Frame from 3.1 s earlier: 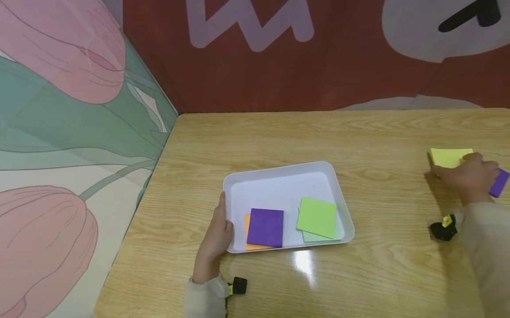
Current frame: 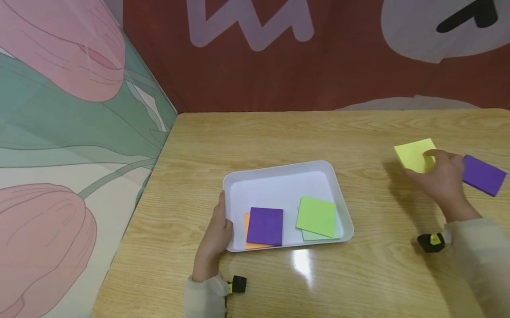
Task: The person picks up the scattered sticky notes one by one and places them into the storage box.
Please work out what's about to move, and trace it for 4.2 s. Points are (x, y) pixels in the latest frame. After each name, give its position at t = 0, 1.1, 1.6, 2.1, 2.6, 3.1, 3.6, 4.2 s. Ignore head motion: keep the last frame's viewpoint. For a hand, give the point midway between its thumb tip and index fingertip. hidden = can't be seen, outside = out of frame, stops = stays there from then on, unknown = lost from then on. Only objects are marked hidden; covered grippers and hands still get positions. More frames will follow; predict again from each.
yellow sticky note pad: (418, 157) (402, 157) (397, 158) (391, 159) (384, 162) (382, 163) (374, 165) (364, 171)
right hand: (420, 162) (406, 163) (402, 164) (397, 166) (391, 168) (387, 171) (380, 174) (370, 180)

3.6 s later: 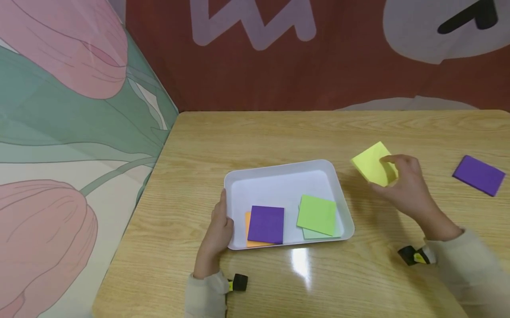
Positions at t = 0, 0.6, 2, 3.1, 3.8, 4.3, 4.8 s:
yellow sticky note pad: (375, 164) (365, 170) (343, 184) (328, 193) (322, 199) (320, 204) (317, 208)
right hand: (381, 173) (371, 179) (347, 194) (333, 202) (327, 208) (325, 212) (323, 217)

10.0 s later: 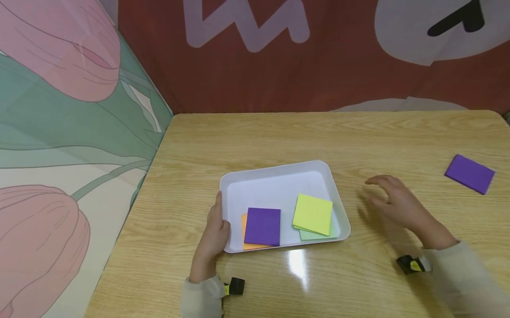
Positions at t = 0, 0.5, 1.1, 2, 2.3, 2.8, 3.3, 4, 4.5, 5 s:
right hand: (370, 191) (378, 189) (389, 187) (401, 186) (406, 185) (416, 185) (424, 184) (435, 182) (446, 183) unknown

